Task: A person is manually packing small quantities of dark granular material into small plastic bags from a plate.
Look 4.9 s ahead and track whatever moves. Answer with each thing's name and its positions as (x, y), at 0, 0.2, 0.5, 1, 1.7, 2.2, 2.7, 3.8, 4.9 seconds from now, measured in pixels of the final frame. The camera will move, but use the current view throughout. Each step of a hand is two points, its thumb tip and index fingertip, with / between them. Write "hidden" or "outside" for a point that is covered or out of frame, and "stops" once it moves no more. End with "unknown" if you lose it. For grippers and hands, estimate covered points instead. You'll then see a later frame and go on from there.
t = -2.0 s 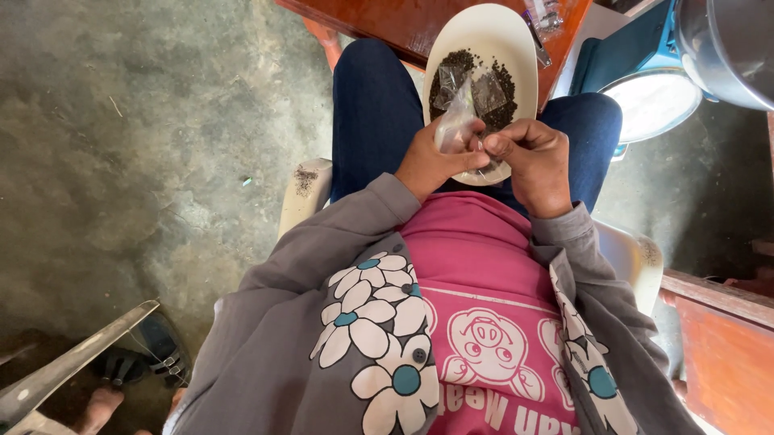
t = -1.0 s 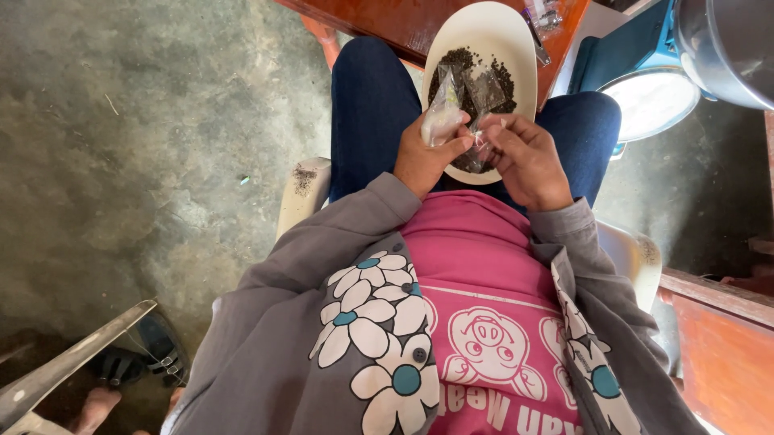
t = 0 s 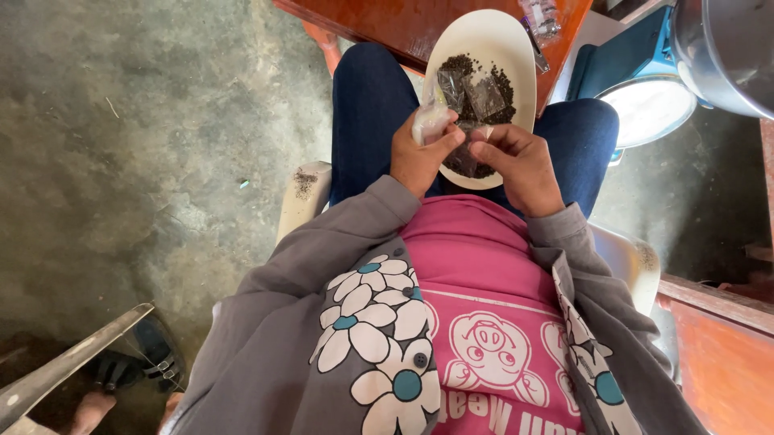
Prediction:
pack of small plastic bags: (431, 117) (406, 103) (401, 116) (426, 118) (430, 121) (422, 107) (428, 112) (434, 116) (429, 120)
small clear plastic bag: (470, 147) (487, 114) (485, 102) (475, 91) stops
small clear plastic bag: hidden hidden hidden hidden (459, 133) (462, 134) (470, 149) (467, 159) (466, 157)
left hand: (465, 133)/(451, 113) (438, 110)/(430, 102) (423, 118)/(431, 105) (460, 126)/(451, 113) (466, 128)/(459, 115) (461, 123)/(452, 101) (467, 136)/(456, 111) (469, 141)/(457, 115) (466, 139)/(453, 110)
right hand: (467, 145)/(473, 132) (501, 115)/(498, 105) (507, 96)/(508, 73) (466, 100)/(462, 110) (476, 108)/(469, 115) (483, 113)/(480, 125) (472, 123)/(477, 122) (463, 139)/(465, 132) (469, 133)/(464, 126)

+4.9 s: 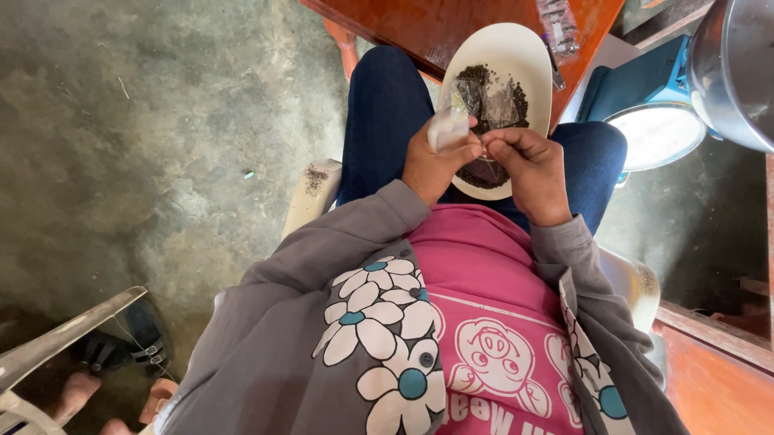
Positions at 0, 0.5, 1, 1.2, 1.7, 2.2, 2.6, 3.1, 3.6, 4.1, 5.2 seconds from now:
pack of small plastic bags: (449, 124) (442, 122) (417, 118) (418, 119) (423, 126) (429, 127) (444, 128) (440, 128) (450, 137) (460, 130) (462, 149)
small clear plastic bag: (483, 164) (480, 157) (544, 134) (529, 146) (528, 126) (492, 100) hidden hidden hidden hidden hidden
small clear plastic bag: hidden hidden hidden hidden hidden hidden hidden (479, 151) (506, 149) (495, 166) (494, 177)
left hand: (484, 147)/(474, 117) (477, 141)/(466, 118) (443, 124)/(440, 107) (446, 124)/(438, 111) (452, 128)/(443, 116) (458, 135)/(452, 124) (489, 149)/(466, 132) (476, 146)/(458, 123) (478, 157)/(477, 131) (488, 168)/(482, 132) (493, 184)/(485, 154)
right hand: (488, 141)/(484, 134) (480, 153)/(493, 131) (551, 133)/(565, 122) (533, 140)/(542, 131) (540, 124)/(543, 110) (496, 82)/(507, 61) (469, 132)/(471, 135) (488, 145)/(493, 140) (525, 145)/(531, 142) (506, 157)/(507, 150) (501, 166)/(503, 167)

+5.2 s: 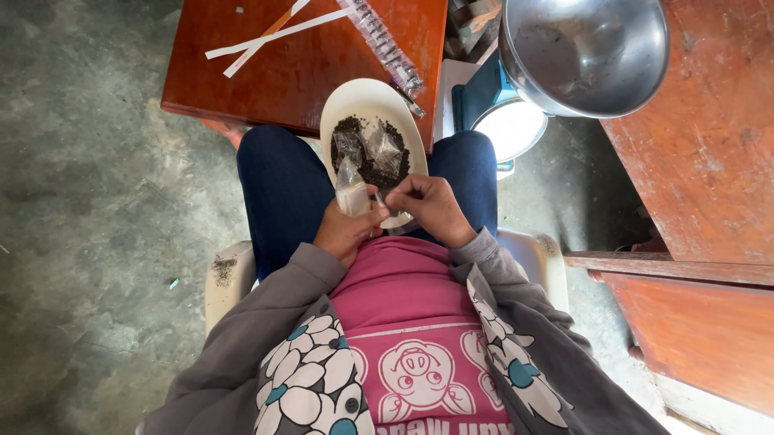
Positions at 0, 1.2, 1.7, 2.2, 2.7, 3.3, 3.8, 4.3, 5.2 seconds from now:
pack of small plastic bags: (352, 193) (350, 188) (349, 188) (336, 193) (344, 195) (344, 186) stops
small clear plastic bag: (386, 208) (383, 205) (384, 206) (396, 169) (375, 158) hidden hidden hidden hidden
small clear plastic bag: hidden hidden hidden hidden hidden (386, 192) (383, 204) stops
left hand: (389, 214)/(375, 190) (383, 206)/(372, 189) (378, 203)/(368, 187) (363, 197)/(357, 185) (368, 205)/(363, 180) (380, 196)/(366, 180) (379, 200)/(364, 180) (381, 198)/(367, 182) (372, 195)/(360, 180)
right hand: (384, 198)/(387, 198) (380, 199)/(379, 191) (383, 192)/(380, 188) (411, 160)/(411, 150) (379, 137)/(380, 112) (391, 181)/(398, 178) (383, 193)/(380, 188) (372, 204)/(372, 197) (373, 198)/(375, 192)

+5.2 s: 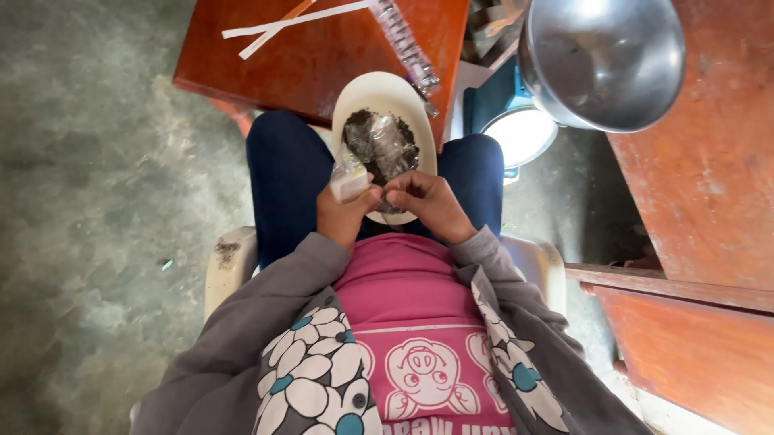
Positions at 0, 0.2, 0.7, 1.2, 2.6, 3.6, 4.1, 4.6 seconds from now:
left hand: (379, 191)/(368, 176) (382, 191)/(370, 176) (378, 189)/(364, 174) (379, 188)/(366, 175) (391, 189)/(373, 174) (397, 194)/(378, 172) (388, 197)/(379, 174) (390, 197)/(375, 167)
right hand: (382, 195)/(383, 189) (389, 185)/(390, 183) (381, 193)/(382, 186) (382, 194)/(384, 185) (382, 190)/(380, 175) (406, 176)/(405, 175) (402, 183)/(398, 179) (402, 185)/(398, 182)

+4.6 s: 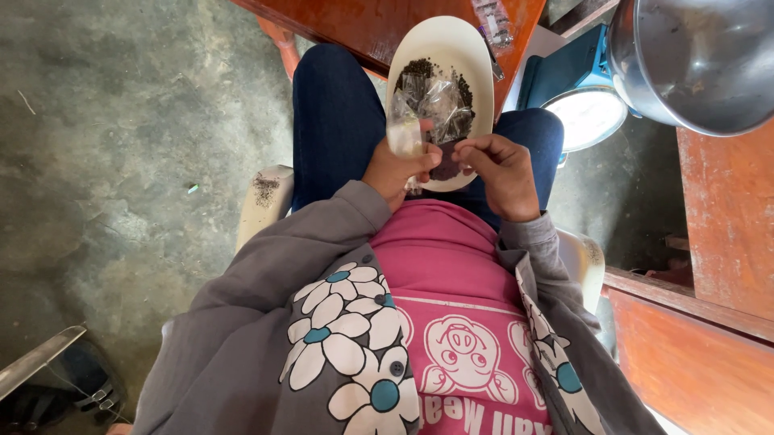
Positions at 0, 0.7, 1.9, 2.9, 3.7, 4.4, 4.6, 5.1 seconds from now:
small clear plastic bag: (444, 160) (446, 164) (449, 150) (435, 99) hidden hidden hidden hidden
small clear plastic bag: hidden hidden hidden hidden (439, 160) (445, 163) (446, 167) (456, 164)
left hand: (441, 160)/(429, 124) (446, 161)/(437, 135) (435, 149)/(425, 125) (436, 155)/(427, 137) (433, 145)/(415, 123) (444, 159)/(430, 133) (443, 157)/(426, 132) (426, 154)/(425, 133)
right hand: (460, 149)/(457, 145) (447, 158)/(445, 155) (463, 142)/(474, 128) (433, 127)/(439, 130) (448, 153)/(450, 148) (439, 149)/(442, 148) (441, 149)/(444, 145) (451, 145)/(459, 142)

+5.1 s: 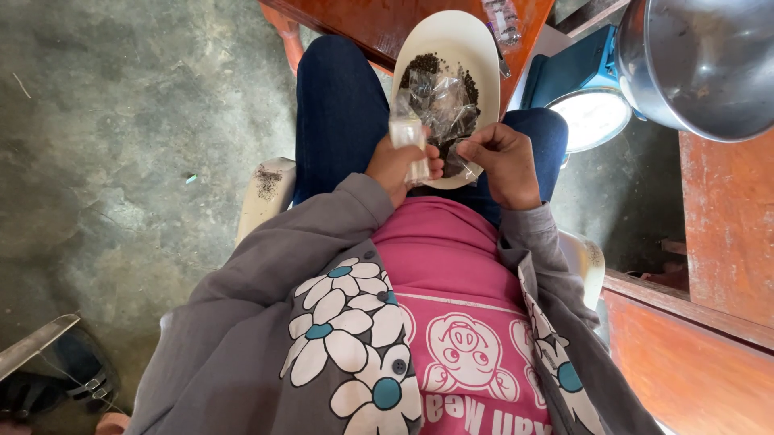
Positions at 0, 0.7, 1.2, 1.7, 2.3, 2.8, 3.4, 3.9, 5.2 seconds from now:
pack of small plastic bags: (408, 138) (431, 130) (415, 125) (394, 130) (407, 131) (416, 133) (405, 126) (409, 127) (415, 127)
small clear plastic bag: (460, 163) (459, 170) (452, 149) (460, 138) hidden hidden hidden hidden hidden
small clear plastic bag: hidden hidden hidden hidden hidden (433, 161) (441, 167) (444, 158) (452, 147)
left hand: (429, 152)/(428, 131) (452, 169)/(444, 141) (444, 155)/(434, 129) (424, 146)/(414, 129) (438, 156)/(423, 129) (446, 160)/(431, 134) (435, 147)/(422, 127) (439, 150)/(426, 135) (445, 155)/(432, 128)
right hand: (455, 144)/(463, 141) (459, 138)/(463, 143) (465, 137)/(466, 131) (473, 137)/(471, 121) (430, 133)/(433, 127) (441, 145)/(443, 142) (448, 143)/(443, 139) (448, 138)/(451, 135) (462, 133)/(462, 131)

